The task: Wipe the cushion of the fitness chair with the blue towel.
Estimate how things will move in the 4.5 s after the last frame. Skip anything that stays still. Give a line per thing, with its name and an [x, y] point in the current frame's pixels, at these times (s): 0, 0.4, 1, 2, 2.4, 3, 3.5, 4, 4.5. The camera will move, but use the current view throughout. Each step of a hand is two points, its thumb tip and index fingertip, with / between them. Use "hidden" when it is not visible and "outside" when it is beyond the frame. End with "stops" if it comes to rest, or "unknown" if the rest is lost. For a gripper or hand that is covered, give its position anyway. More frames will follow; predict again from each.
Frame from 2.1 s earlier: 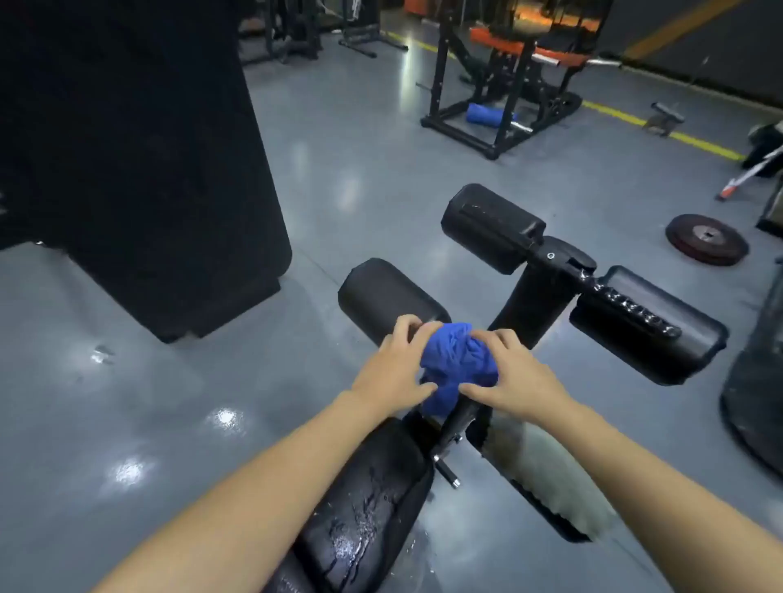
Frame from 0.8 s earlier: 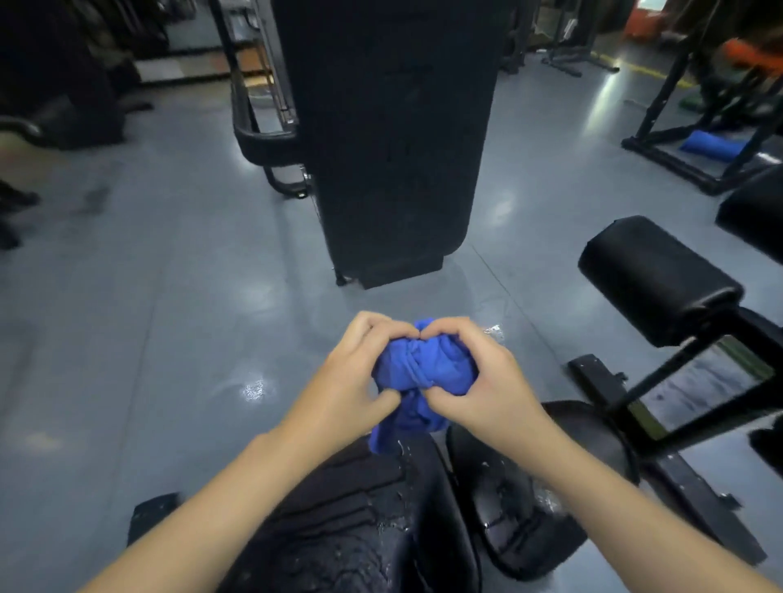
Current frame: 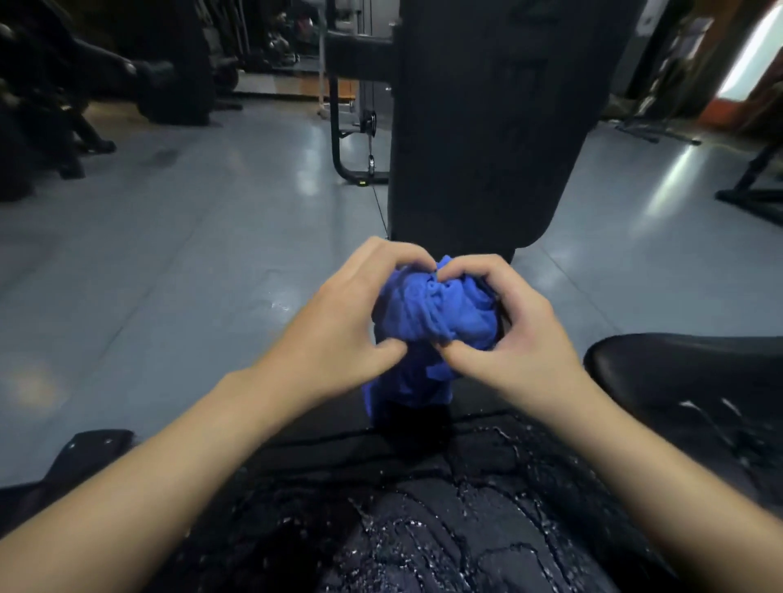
blue towel: [428, 328] [604, 396] outside outside [757, 576] outside outside [767, 543] [772, 550]
left hand: [393, 335]/[431, 273] [533, 388]/[632, 290] unknown
right hand: [439, 343]/[440, 286] [618, 408]/[655, 318] unknown

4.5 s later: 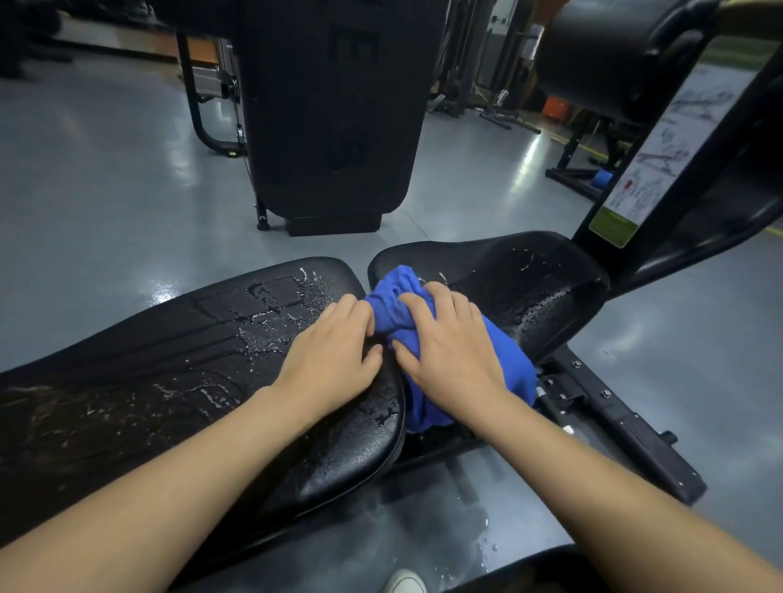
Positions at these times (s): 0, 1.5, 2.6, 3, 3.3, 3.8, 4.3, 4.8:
blue towel: [438, 345] [520, 319] [467, 253] [410, 261] [476, 249] [489, 282] [417, 270] [416, 277]
left hand: [380, 345]/[366, 334] [388, 351]/[386, 342] [378, 350]/[383, 342] stops
right hand: [399, 341]/[412, 304] [525, 292]/[542, 270] [410, 231]/[417, 230] [369, 247]/[382, 249] [451, 230]/[454, 228] [468, 296]/[482, 257] [372, 268]/[384, 236] [367, 283]/[374, 252]

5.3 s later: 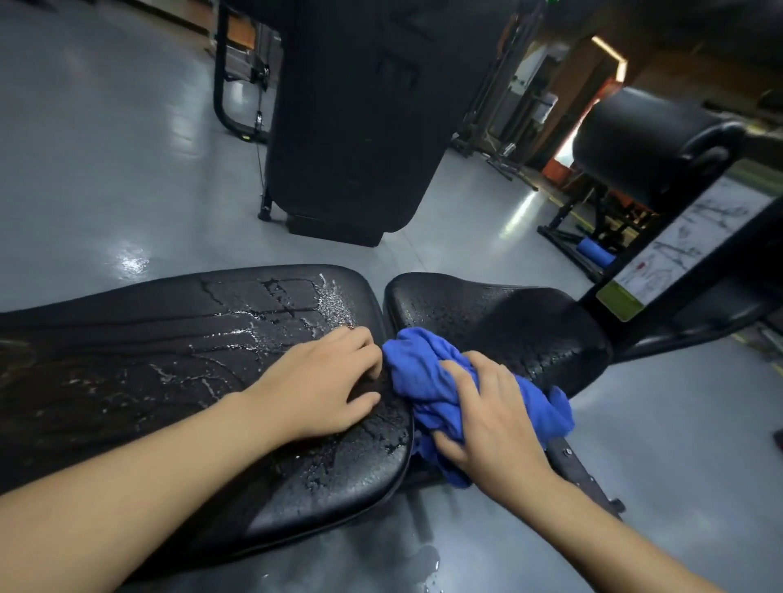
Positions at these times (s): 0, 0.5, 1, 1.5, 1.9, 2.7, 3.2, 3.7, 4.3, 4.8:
blue towel: [453, 394] [409, 303] [433, 349] [502, 363] [553, 311] [433, 307] [552, 331] [440, 350] [342, 278] [334, 270]
left hand: [383, 396]/[374, 375] [377, 399]/[371, 377] [379, 394]/[371, 377] [377, 407]/[378, 387] [376, 402]/[376, 383] [378, 392]/[374, 375] [376, 393]/[377, 375] [364, 403]/[372, 377] [231, 420]/[246, 386] [189, 413]/[207, 383]
right hand: [441, 430]/[449, 368] [386, 303]/[400, 270] [404, 353]/[419, 313] [503, 362]/[515, 333] [538, 303]/[556, 287] [416, 309]/[417, 276] [553, 337]/[569, 321] [413, 346]/[418, 312] [318, 271]/[327, 246] [316, 266]/[322, 260]

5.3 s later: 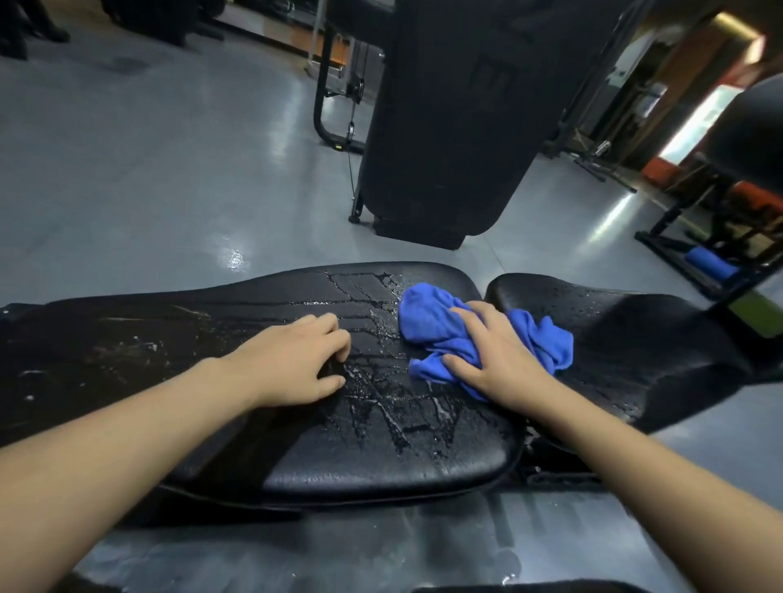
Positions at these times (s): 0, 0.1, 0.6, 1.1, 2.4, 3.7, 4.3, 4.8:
blue towel: [465, 339] [472, 364] [424, 430] [327, 443] [269, 436] [410, 282] [409, 357] [369, 270]
left hand: [348, 378]/[345, 357] [346, 382]/[344, 358] [334, 378]/[338, 353] [260, 364]/[277, 348] [224, 367]/[234, 338] [253, 339]/[264, 316] [259, 360]/[266, 326] [247, 355]/[262, 317]
right hand: [444, 358]/[452, 317] [457, 388]/[459, 344] [411, 475]/[418, 411] [267, 515]/[268, 426] [217, 512]/[213, 423] [403, 289]/[414, 257] [374, 399]/[373, 335] [348, 272]/[359, 248]

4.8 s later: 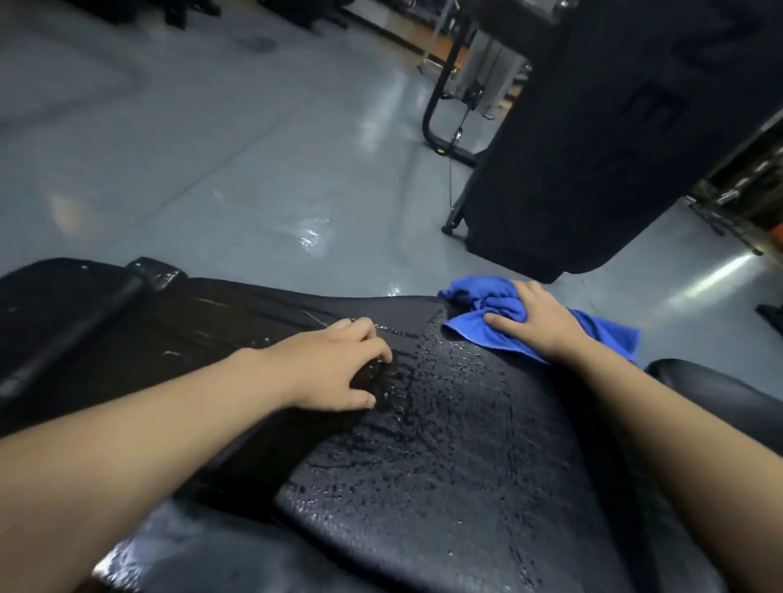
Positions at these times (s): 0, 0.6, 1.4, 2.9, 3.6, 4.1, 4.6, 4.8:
blue towel: [508, 318] [355, 307] [473, 312] [396, 456] [412, 384] [371, 480] [326, 309] [322, 318]
left hand: [380, 396]/[397, 353] [357, 403]/[375, 357] [348, 408]/[368, 362] [301, 414]/[316, 369] [285, 402]/[293, 357] [261, 406]/[271, 360] [227, 398]/[239, 353] [237, 390]/[238, 354]
right hand: [486, 316]/[497, 289] [345, 311]/[363, 290] [452, 308]/[470, 287] [379, 498]/[359, 425] [375, 447]/[366, 382] [332, 549]/[305, 464] [311, 315]/[319, 280] [310, 328]/[325, 292]

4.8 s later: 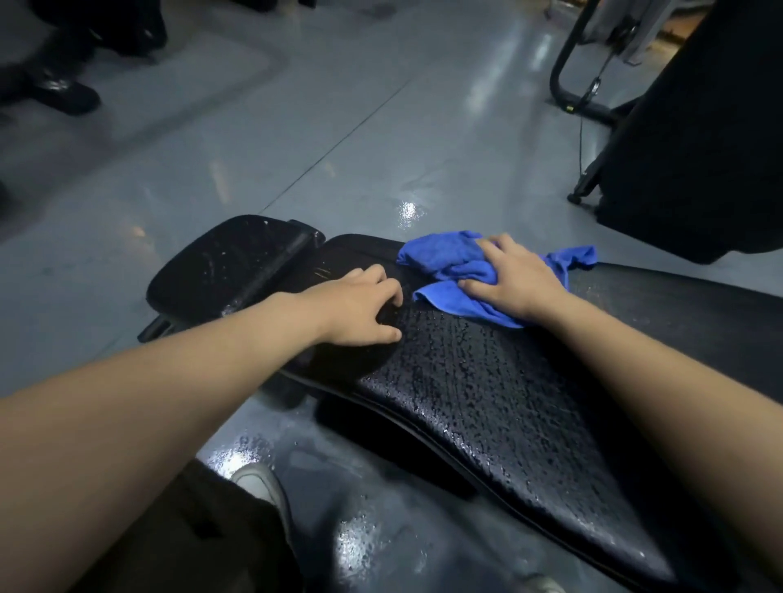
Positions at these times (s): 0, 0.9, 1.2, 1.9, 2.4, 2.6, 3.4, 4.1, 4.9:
blue towel: [471, 275] [583, 445] [501, 389] [417, 359] [453, 360] [398, 314] [500, 267] [329, 246] [338, 343]
left hand: [401, 332]/[399, 301] [340, 366]/[357, 326] [306, 356]/[325, 313] [293, 356]/[302, 310] [298, 359]/[307, 312] [299, 359]/[303, 312] [301, 363]/[311, 309] [290, 350]/[298, 312] [223, 338]/[233, 307]
right hand: [461, 283]/[473, 250] [552, 541]/[532, 436] [433, 460]/[426, 382] [380, 410]/[390, 338] [399, 396]/[421, 329] [344, 340]/[368, 287] [479, 275]/[500, 249] [309, 248]/[328, 218] [355, 415]/[328, 354]

